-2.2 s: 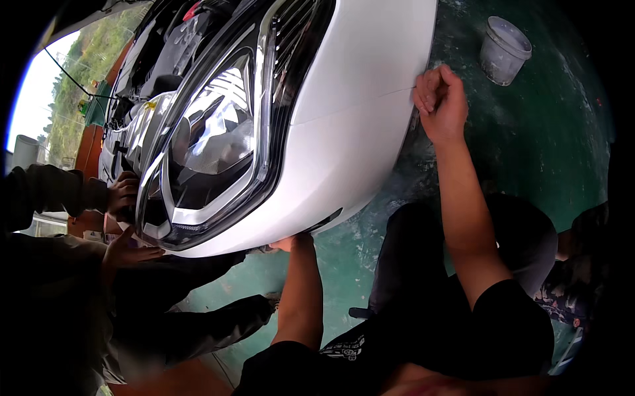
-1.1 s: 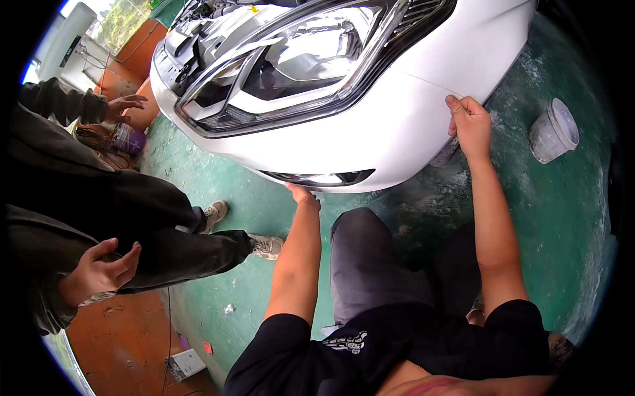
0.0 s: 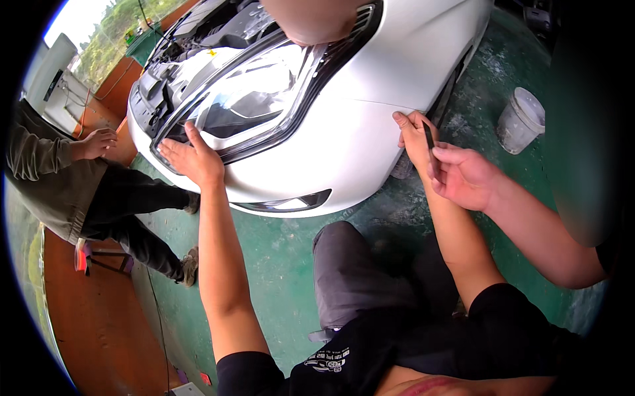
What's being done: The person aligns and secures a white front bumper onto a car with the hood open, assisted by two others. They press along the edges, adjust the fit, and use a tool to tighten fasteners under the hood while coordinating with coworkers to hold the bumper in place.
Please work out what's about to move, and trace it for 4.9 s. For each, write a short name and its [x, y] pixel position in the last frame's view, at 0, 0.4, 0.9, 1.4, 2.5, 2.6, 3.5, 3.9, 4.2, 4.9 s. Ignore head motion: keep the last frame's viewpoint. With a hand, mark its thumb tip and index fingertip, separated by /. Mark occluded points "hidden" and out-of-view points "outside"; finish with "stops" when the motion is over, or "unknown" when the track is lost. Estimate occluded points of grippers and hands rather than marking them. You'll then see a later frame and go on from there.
white front bumper: [268, 180] [276, 176] [247, 178] [155, 150] [132, 120] [132, 120] [134, 126] [142, 132] [150, 143] [135, 131]
left hand: [190, 124]/[162, 140] [189, 127]/[165, 139] [181, 119]/[156, 121] [165, 136]/[146, 144] [146, 159]/[142, 174] [135, 148]/[133, 165] [147, 119]/[141, 147] [149, 118]/[146, 145] [152, 118]/[142, 136] [185, 122]/[201, 102]
right hand: [412, 123]/[414, 136] [403, 132]/[402, 131] [367, 155]/[367, 167] [375, 188]/[364, 195] [218, 100]/[221, 93] [220, 101]/[222, 94] [228, 98]/[229, 90] [232, 97]/[233, 90] [215, 82]/[219, 77] [171, 157]/[173, 172]

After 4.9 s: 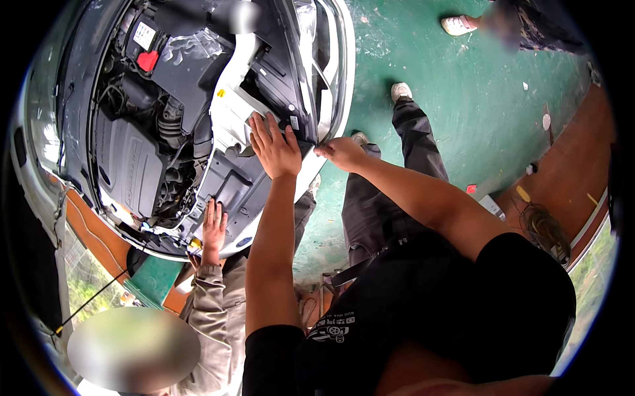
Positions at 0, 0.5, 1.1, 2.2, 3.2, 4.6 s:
white front bumper: [293, 193] [302, 180] [293, 183] [288, 193] [271, 222] [271, 222]
left hand: [289, 128]/[268, 114] [288, 132]/[268, 117] [281, 134]/[264, 122] [285, 135]/[272, 116] [305, 121]/[285, 111] [200, 249]/[203, 249]
right hand: [315, 152]/[324, 157] [308, 156]/[314, 160] [306, 155]/[315, 161] [323, 142]/[337, 137] [256, 171]/[247, 159] [205, 159]/[201, 156]

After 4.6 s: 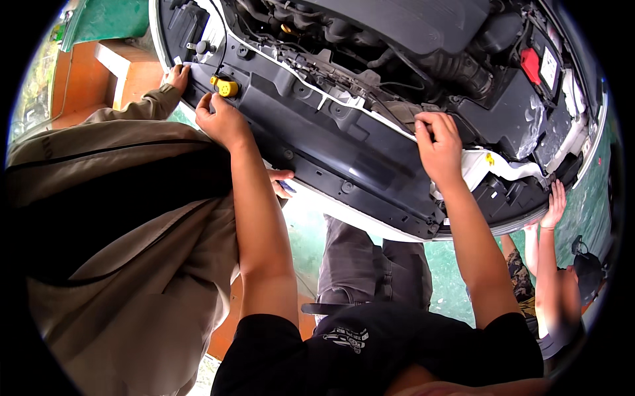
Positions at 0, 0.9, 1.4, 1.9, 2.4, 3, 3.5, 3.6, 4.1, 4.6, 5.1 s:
white front bumper: [313, 201] [270, 179] [256, 166] [252, 160] [251, 160] [258, 166] [263, 165] [264, 163] [347, 215] [415, 255] [413, 251]
left hand: [214, 93]/[211, 94] [183, 75]/[177, 79] [185, 69]/[178, 72] [198, 62]/[189, 66] [198, 55]/[189, 60] [197, 59]/[192, 57] [206, 77]/[206, 67] [211, 75]/[207, 66] [224, 129]/[206, 119] [417, 231]/[438, 215] [425, 217]/[426, 209]
right hand: [421, 124]/[423, 117] [440, 110]/[436, 105] [442, 110]/[438, 105] [443, 110]/[439, 106] [441, 109]/[436, 104] [438, 110]/[432, 104] [433, 109]/[429, 103] [434, 111]/[430, 104] [382, 212]/[385, 207] [401, 236]/[390, 237] [408, 227]/[400, 224]

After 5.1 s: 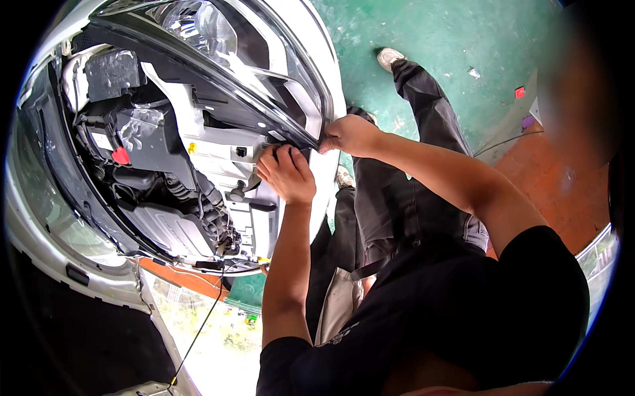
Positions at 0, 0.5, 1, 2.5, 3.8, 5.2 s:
white front bumper: [322, 183] [326, 179] [325, 169] [301, 246] [303, 246] [287, 259]
left hand: [296, 150]/[290, 147] [295, 149]/[292, 148] [295, 155]/[291, 153] [258, 260]/[264, 247] [269, 265]/[270, 252] [233, 234]/[254, 235]
right hand: [321, 153]/[334, 142] [322, 153]/[333, 146] [323, 152]/[335, 152] [302, 120]/[304, 104] [175, 235]/[164, 235] [162, 218]/[154, 222]

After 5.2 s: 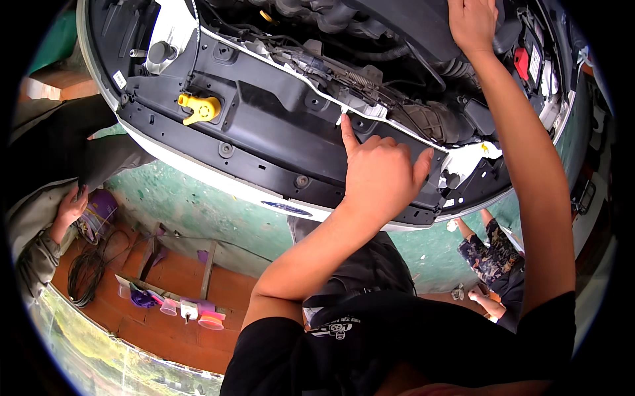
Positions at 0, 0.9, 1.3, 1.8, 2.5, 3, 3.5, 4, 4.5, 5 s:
left hand: [426, 154]/[394, 171] [426, 144]/[396, 162] [421, 150]/[392, 165] [319, 126]/[292, 89] [467, 226]/[468, 190] [417, 154]/[389, 172] [371, 133]/[330, 98] [421, 207]/[422, 160] [311, 125]/[286, 101] [303, 87]/[264, 64]

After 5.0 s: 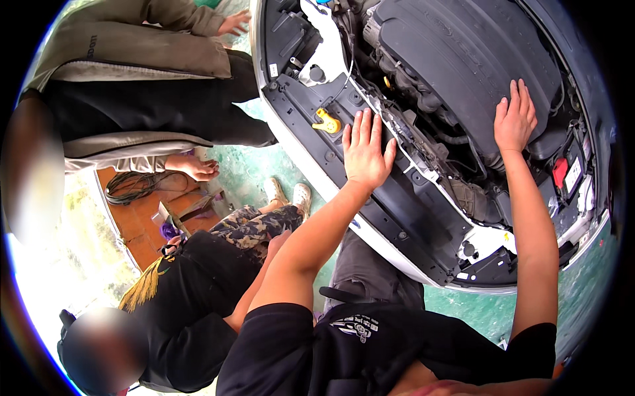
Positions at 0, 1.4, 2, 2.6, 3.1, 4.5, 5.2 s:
left hand: [392, 139]/[375, 114] [411, 204]/[398, 174] [337, 298]/[340, 299] [371, 303]/[362, 300] [343, 282]/[338, 279] [303, 124]/[307, 125] [303, 110]/[307, 115]
right hand: [504, 97]/[512, 79] [504, 96]/[512, 78] [516, 160]/[521, 145] [408, 297]/[413, 289] [383, 240]/[386, 226] [438, 116]/[458, 105] [443, 120]/[463, 110]

